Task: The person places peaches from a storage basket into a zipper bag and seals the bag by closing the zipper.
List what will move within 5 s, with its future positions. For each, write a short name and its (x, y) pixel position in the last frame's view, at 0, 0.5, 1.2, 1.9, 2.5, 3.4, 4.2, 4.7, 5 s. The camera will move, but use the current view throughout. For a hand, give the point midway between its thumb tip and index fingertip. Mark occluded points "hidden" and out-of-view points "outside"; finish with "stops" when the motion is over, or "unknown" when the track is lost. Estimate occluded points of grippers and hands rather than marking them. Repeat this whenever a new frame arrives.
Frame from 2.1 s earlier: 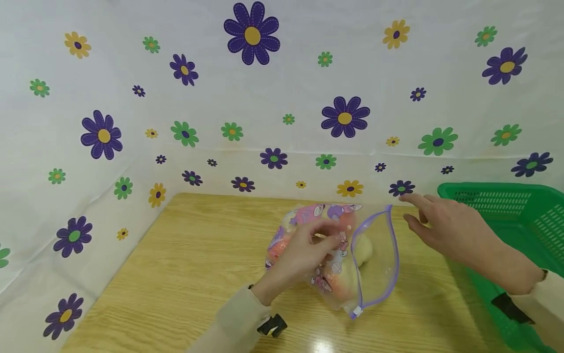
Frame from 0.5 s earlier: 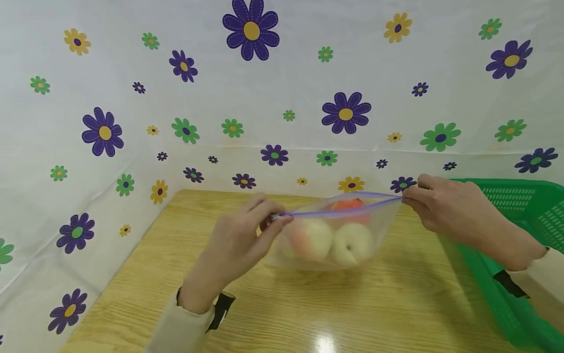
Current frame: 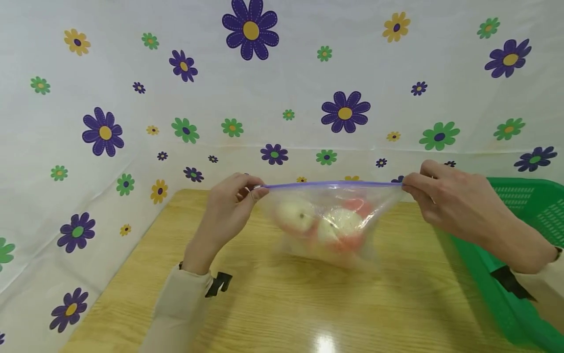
clear zipper bag of peaches: (329, 224) (331, 221) (329, 217) (328, 219) (327, 231) (323, 238) (322, 240) stops
left hand: (259, 191) (258, 183) (255, 180) (256, 179) (260, 179) (262, 183) (257, 186) (253, 190) (251, 190)
right hand: (388, 192) (390, 186) (388, 181) (337, 181) (280, 181) (274, 183) (272, 186) (271, 190) (272, 192)

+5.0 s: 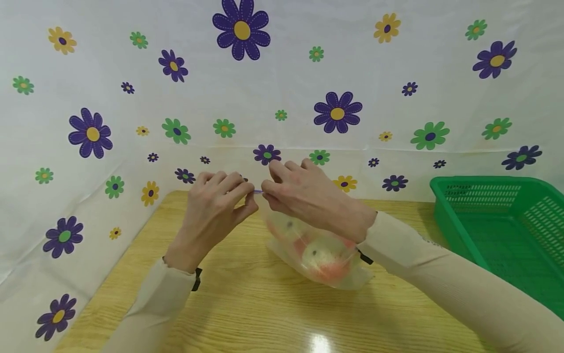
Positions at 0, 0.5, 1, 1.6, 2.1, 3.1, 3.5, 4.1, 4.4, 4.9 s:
clear zipper bag of peaches: (316, 243) (315, 245) (317, 247) (318, 242) (318, 246) (316, 249) (316, 252) (315, 255) stops
left hand: (244, 191) (248, 196) (249, 201) (254, 205) (258, 203) (256, 205) (260, 210) (258, 213) stops
right hand: (265, 193) (274, 195) (275, 199) (287, 193) (286, 201) (291, 208) (294, 210) (291, 214) (291, 216) (290, 220)

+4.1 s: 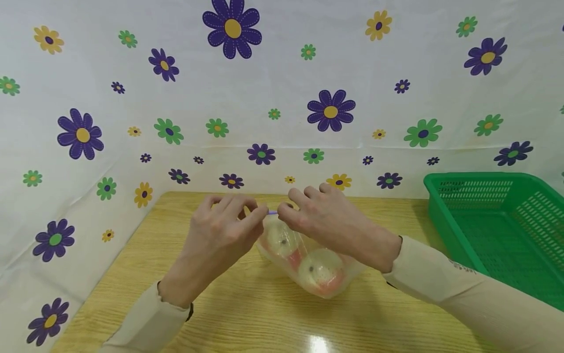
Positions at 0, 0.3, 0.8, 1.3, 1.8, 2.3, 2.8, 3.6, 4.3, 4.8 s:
clear zipper bag of peaches: (309, 254) (309, 257) (310, 258) (309, 258) (309, 258) (309, 258) (308, 257) (307, 256) (308, 246) (305, 242)
right hand: (285, 214) (285, 215) (283, 219) (284, 221) (286, 223) (290, 225) (291, 225) (295, 225) (301, 217) (305, 213)

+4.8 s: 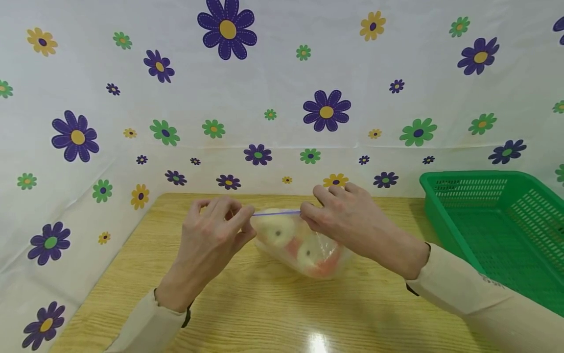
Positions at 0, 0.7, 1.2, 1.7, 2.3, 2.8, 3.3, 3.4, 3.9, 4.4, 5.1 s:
left hand: (241, 215) (237, 217) (238, 220) (239, 223) (239, 224) (238, 225) stops
right hand: (302, 213) (304, 219) (308, 222) (310, 224) (311, 228) (313, 232) (316, 232) (317, 232) (318, 233) (320, 236) (324, 237)

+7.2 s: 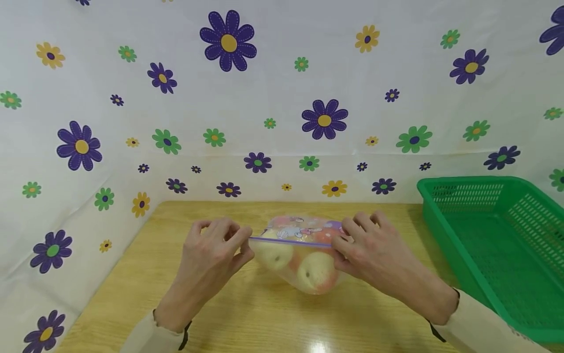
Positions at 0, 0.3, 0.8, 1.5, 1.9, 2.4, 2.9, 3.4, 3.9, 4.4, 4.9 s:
right hand: (327, 242) (328, 244) (328, 247) (332, 246) (334, 245) (338, 245) (343, 246) stops

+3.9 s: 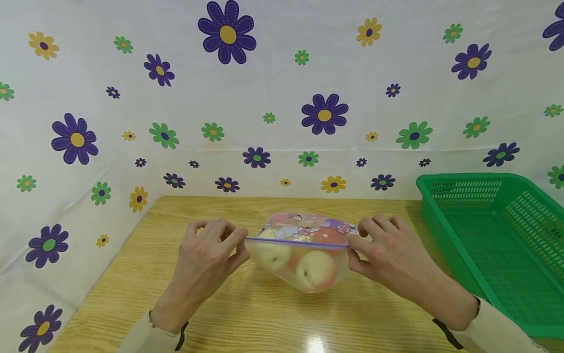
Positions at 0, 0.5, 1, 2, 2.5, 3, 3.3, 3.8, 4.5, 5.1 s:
right hand: (341, 245) (344, 245) (346, 244) (351, 244) (352, 243) (352, 243) (354, 242) (357, 243) (361, 242) (362, 242)

